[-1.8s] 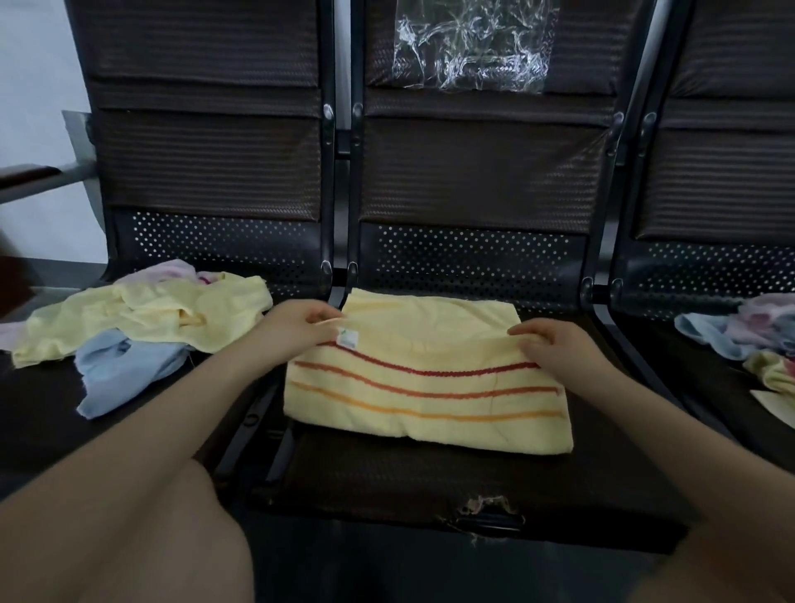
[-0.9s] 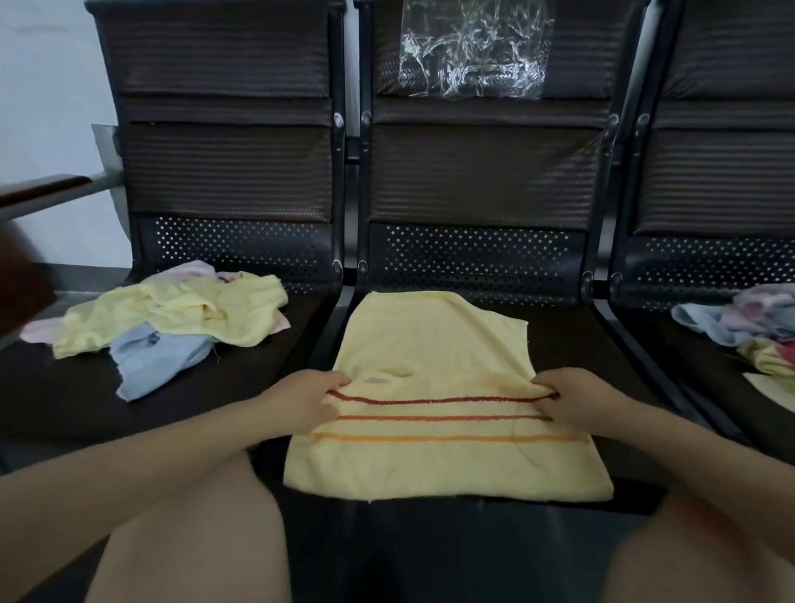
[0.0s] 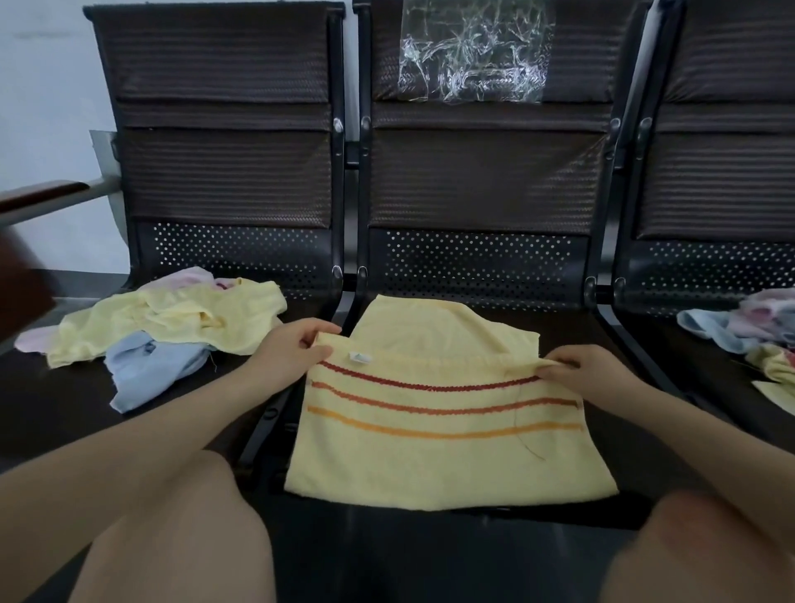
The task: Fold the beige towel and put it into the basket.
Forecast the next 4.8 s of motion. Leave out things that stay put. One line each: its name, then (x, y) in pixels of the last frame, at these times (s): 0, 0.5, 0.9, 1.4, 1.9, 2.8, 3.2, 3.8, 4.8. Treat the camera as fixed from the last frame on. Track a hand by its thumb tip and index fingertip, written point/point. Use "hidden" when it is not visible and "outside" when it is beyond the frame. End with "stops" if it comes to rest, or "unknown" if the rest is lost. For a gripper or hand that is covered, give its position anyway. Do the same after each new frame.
beige towel with red and orange stripes: (445, 413) (448, 380) (466, 376) (460, 384) (467, 396) (484, 284) (464, 411) (443, 407) (431, 376)
left hand: (329, 344)/(342, 326) (367, 299)/(371, 289) (399, 277)/(403, 274) (396, 305)/(390, 291) (395, 338)/(401, 338) (258, 122)/(268, 103) (317, 283)/(325, 279) (337, 281)/(343, 276) (330, 402)/(319, 381)
right hand: (534, 372)/(535, 377) (520, 330)/(524, 334) (522, 336)/(520, 329) (525, 332)/(521, 328) (538, 334)/(536, 328) (673, 85)/(668, 65) (578, 261)/(573, 257) (521, 275)/(515, 268) (532, 390)/(524, 374)

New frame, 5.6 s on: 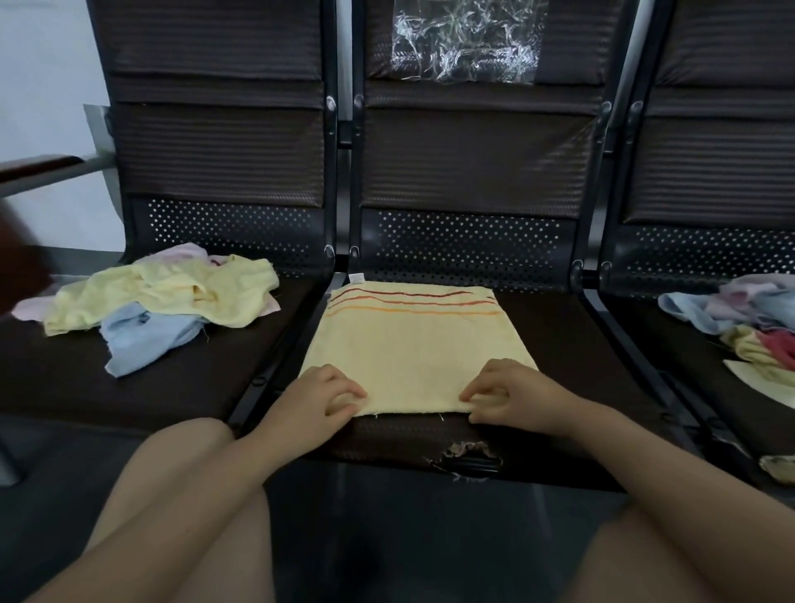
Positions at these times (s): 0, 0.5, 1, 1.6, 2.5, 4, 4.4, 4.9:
beige towel with red and orange stripes: (416, 348) (411, 337) (417, 339) (421, 337) (420, 359) (377, 355) (396, 356) (393, 356)
left hand: (360, 402)/(368, 394) (353, 387)/(364, 365) (320, 389)/(328, 355) (306, 346)/(323, 327) (315, 291)/(326, 280) (312, 359)/(320, 333) (380, 331)/(377, 318) (386, 337)/(382, 314)
right hand: (467, 414)/(457, 399) (463, 362)/(461, 363) (503, 380)/(494, 370) (529, 343)/(521, 340) (505, 311)/(499, 308) (394, 348)/(390, 341) (428, 330)/(426, 322) (416, 328)/(439, 323)

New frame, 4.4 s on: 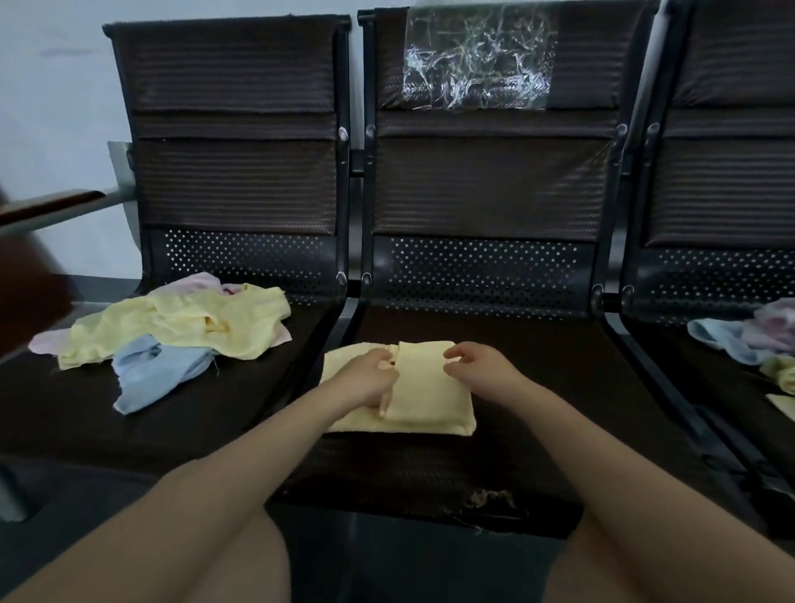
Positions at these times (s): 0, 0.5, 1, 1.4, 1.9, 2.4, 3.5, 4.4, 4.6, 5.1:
beige towel with red and orange stripes: (410, 392) (407, 388) (424, 377) (448, 382) (423, 380) (412, 382) (455, 399) outside outside outside
left hand: (393, 365)/(390, 350) (399, 371)/(395, 345) (415, 372)/(424, 363) (403, 352)/(410, 344) (398, 361)/(393, 333) (384, 352)/(382, 334) (425, 384)/(410, 347) outside outside outside
right hand: (443, 364)/(441, 354) (430, 361)/(454, 354) (455, 343)/(456, 323) (478, 349)/(478, 311) (442, 366)/(443, 349) (423, 370)/(443, 355) (465, 386)/(458, 368) outside/(9, 328) outside outside

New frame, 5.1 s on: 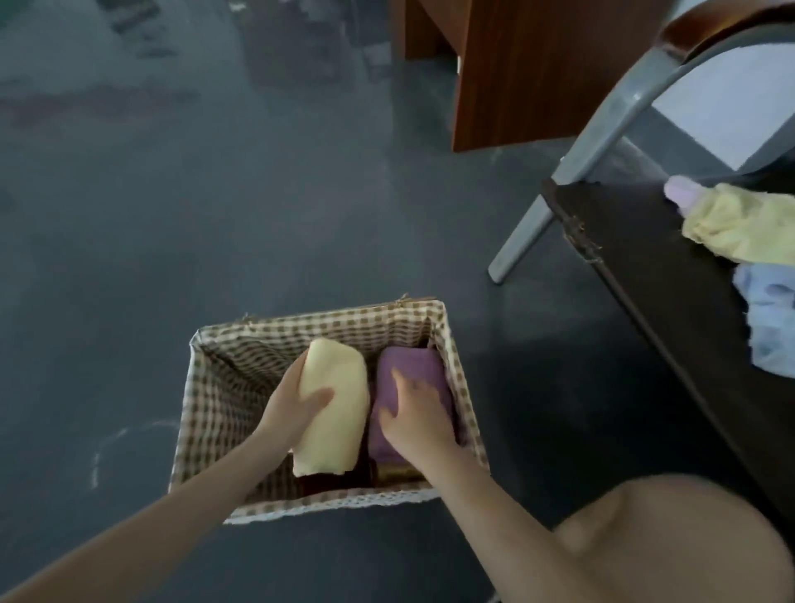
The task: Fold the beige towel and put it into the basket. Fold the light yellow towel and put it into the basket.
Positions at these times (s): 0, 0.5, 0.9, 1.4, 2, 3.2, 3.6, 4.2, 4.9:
beige towel with red and orange stripes: (335, 407) (343, 426) (340, 428) (347, 479) hidden hidden hidden hidden hidden
plain light yellow towel: (745, 224) (745, 224) (745, 224) (745, 224) outside outside outside outside outside
left hand: (331, 388)/(312, 347) (349, 417)/(331, 397) (327, 417)/(302, 387) (505, 320)/(515, 274) (785, 303)/(757, 278) outside outside outside outside
right hand: (380, 398)/(392, 364) (395, 413)/(401, 380) (402, 414)/(408, 373) (613, 345)/(625, 312) outside unknown

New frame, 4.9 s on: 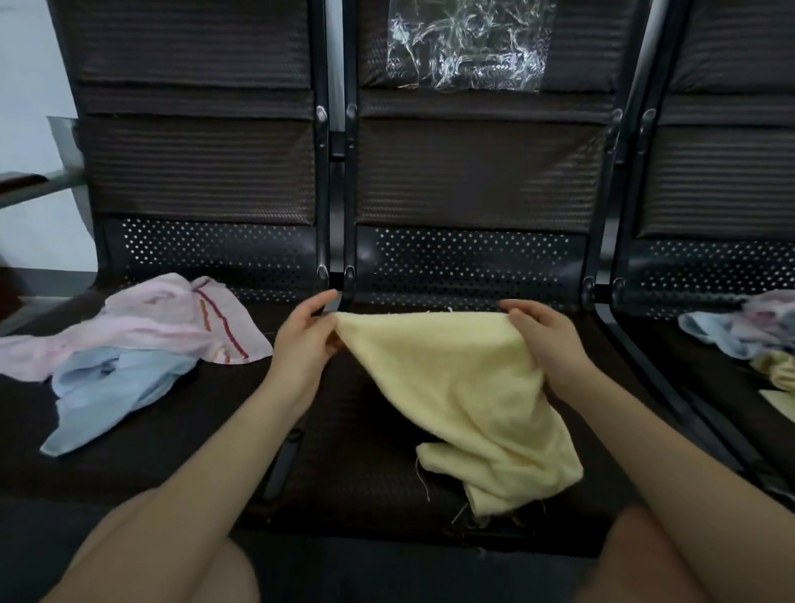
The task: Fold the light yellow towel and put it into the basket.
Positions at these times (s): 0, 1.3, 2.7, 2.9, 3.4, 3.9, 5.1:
plain light yellow towel: (472, 398) (436, 445) (430, 435) (431, 426) (454, 367) (451, 390) (440, 368)
left hand: (340, 318)/(342, 294) (343, 362)/(346, 374) (327, 354)/(323, 339) (320, 335)/(316, 320) (361, 258)/(354, 240) (410, 367)/(391, 346) (369, 356)/(355, 336)
right hand: (510, 309)/(498, 300) (439, 414)/(424, 377) (495, 404)/(480, 388) (503, 336)/(493, 318) (522, 234)/(542, 217) (481, 352)/(488, 337) (501, 382)/(499, 354)

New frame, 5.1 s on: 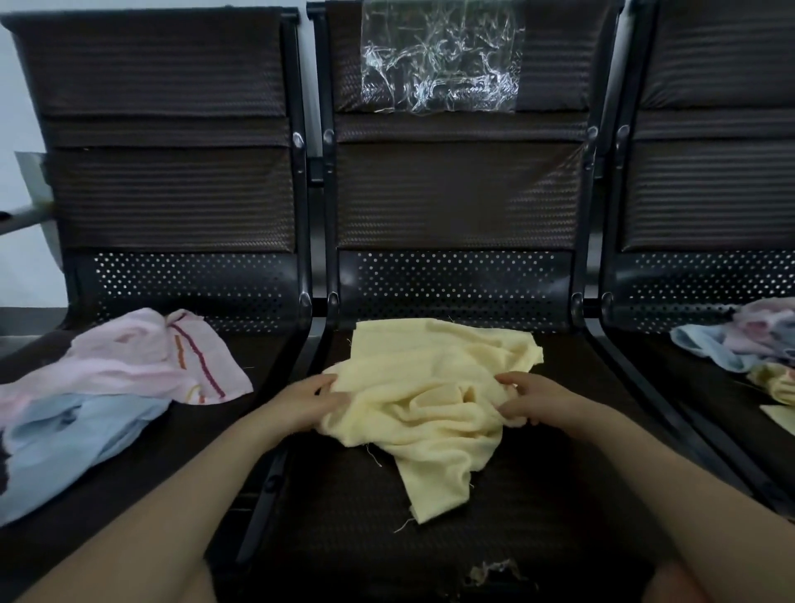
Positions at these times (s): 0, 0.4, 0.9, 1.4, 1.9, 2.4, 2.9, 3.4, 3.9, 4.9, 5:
plain light yellow towel: (429, 398) (431, 394) (436, 364) (431, 378) (435, 378) (424, 370) (438, 412) (442, 418) (459, 431) stops
left hand: (352, 390)/(338, 368) (340, 359)/(340, 334) (324, 317)/(319, 303) (359, 387)/(342, 361) (377, 384)/(356, 358) (349, 337)/(348, 315) (353, 392)/(342, 364) (351, 451)/(356, 405) (315, 408)/(326, 377) (415, 514)/(434, 504) (410, 496)/(426, 488)
right hand: (494, 411)/(490, 380) (516, 341)/(505, 325) (565, 302)/(566, 290) (504, 402)/(511, 375) (489, 410)/(489, 377) (514, 335)/(503, 317) (523, 365)/(528, 353) (533, 458)/(525, 423) (578, 396)/(567, 365) (502, 549)/(479, 509) (506, 559)/(480, 504)

